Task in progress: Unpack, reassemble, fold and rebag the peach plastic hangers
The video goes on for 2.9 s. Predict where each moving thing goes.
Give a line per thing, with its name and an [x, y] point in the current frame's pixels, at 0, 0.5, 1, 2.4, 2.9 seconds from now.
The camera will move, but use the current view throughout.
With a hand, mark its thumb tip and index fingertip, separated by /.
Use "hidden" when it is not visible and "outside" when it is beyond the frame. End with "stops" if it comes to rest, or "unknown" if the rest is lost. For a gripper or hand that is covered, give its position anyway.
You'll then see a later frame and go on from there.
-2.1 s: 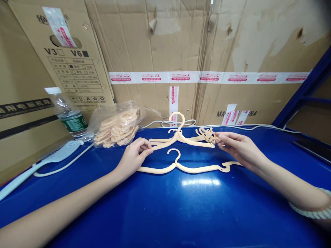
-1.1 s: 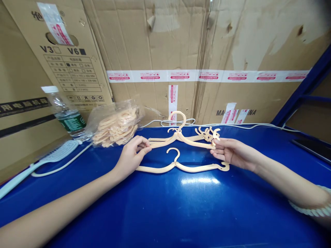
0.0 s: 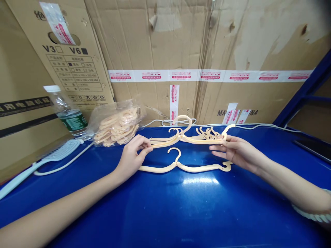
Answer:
peach plastic hanger: [179, 136] [179, 137] [179, 137] [176, 163] [177, 168]
peach hanger end piece: [226, 132] [220, 137] [223, 135] [235, 141] [231, 166]
left hand: [151, 147]/[151, 149] [150, 146]/[150, 148] [151, 147]/[151, 150] [138, 170]/[138, 177] [137, 172]/[139, 177]
right hand: [216, 143]/[217, 139] [214, 145]/[217, 144] [213, 148]/[221, 147] [231, 146]/[229, 145] [232, 167]/[234, 166]

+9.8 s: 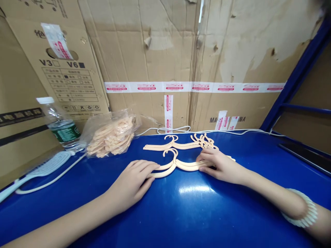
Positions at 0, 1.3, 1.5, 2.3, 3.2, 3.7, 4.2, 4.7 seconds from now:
peach hanger end piece: hidden hidden hidden hidden [215, 148] [217, 149] [219, 140] [209, 143]
left hand: [151, 176]/[160, 169] [143, 164]/[149, 163] [142, 164]/[149, 163] [147, 162]/[151, 163] [148, 163]/[152, 164] [147, 163]/[150, 164] [146, 162]/[149, 163] [144, 162]/[149, 161]
right hand: [200, 167]/[197, 165] [194, 149]/[191, 148] [196, 148]/[196, 149] [202, 148]/[204, 148] [216, 140]/[217, 141] [219, 148]/[214, 149] [221, 139]/[218, 140] [211, 136]/[207, 141]

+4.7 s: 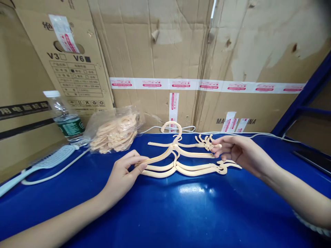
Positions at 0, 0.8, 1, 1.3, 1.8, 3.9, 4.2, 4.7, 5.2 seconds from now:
peach plastic hanger: [174, 147] [173, 147] [174, 148] [174, 150] [176, 153] [176, 177] [176, 172] stops
peach hanger end piece: [216, 147] [215, 139] [213, 140] [212, 143] [212, 143] [229, 173] [227, 172] [226, 166] [226, 168]
left hand: [146, 162]/[151, 161] [147, 162]/[151, 161] [147, 162]/[150, 160] [146, 161]/[150, 160] [145, 162]/[150, 161] [146, 176]/[142, 184] [145, 174]/[142, 179] unknown
right hand: [219, 139]/[214, 143] [213, 149]/[210, 151] [211, 152]/[210, 154] [211, 153]/[211, 155] [208, 155]/[213, 157] [231, 171]/[231, 170] [229, 171]/[232, 169] [225, 162]/[231, 159] [223, 164]/[228, 161]

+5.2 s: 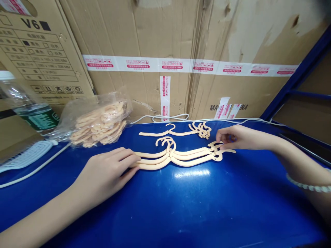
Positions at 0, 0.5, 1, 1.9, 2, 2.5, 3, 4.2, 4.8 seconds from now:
peach plastic hanger: [170, 132] [170, 132] [170, 132] [170, 132] [170, 132] [170, 132] [170, 132] [169, 133] [161, 126]
left hand: [136, 165]/[140, 164] [137, 169]/[142, 151] [136, 164]/[142, 156] [137, 165]/[143, 156] [137, 165]/[142, 156] [137, 166]/[143, 156] [137, 164]/[142, 154] [151, 139]/[155, 133] [144, 133]/[148, 134]
right hand: [217, 150]/[221, 147] [210, 149]/[208, 146] [224, 163]/[207, 146] [219, 150]/[216, 148] [219, 151]/[216, 148] [219, 152]/[218, 151] [215, 139]/[213, 139] [213, 134]/[204, 133] [210, 131]/[206, 130]

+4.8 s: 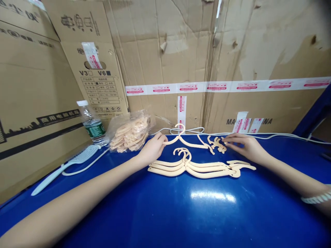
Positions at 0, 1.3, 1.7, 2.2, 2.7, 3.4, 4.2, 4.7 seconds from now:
peach plastic hanger: [179, 137] [176, 143] [177, 146] [180, 150] [179, 151] [179, 151] [177, 141] [183, 154]
peach hanger end piece: [221, 145] [229, 142] [222, 145] [223, 146] [224, 145] [221, 146] [229, 135] [237, 137]
left hand: [164, 143]/[167, 143] [162, 154]/[164, 153] [163, 155]/[166, 154] [164, 157]/[167, 158] [163, 156]/[167, 157] [163, 156]/[167, 157] [163, 157]/[167, 154] [161, 162]/[164, 163]
right hand: [226, 144]/[222, 143] [215, 148]/[217, 149] [215, 152]/[218, 155] [213, 155]/[219, 158] [213, 158]/[221, 157] [213, 154]/[219, 156] [221, 140]/[216, 141] [238, 137]/[236, 137]

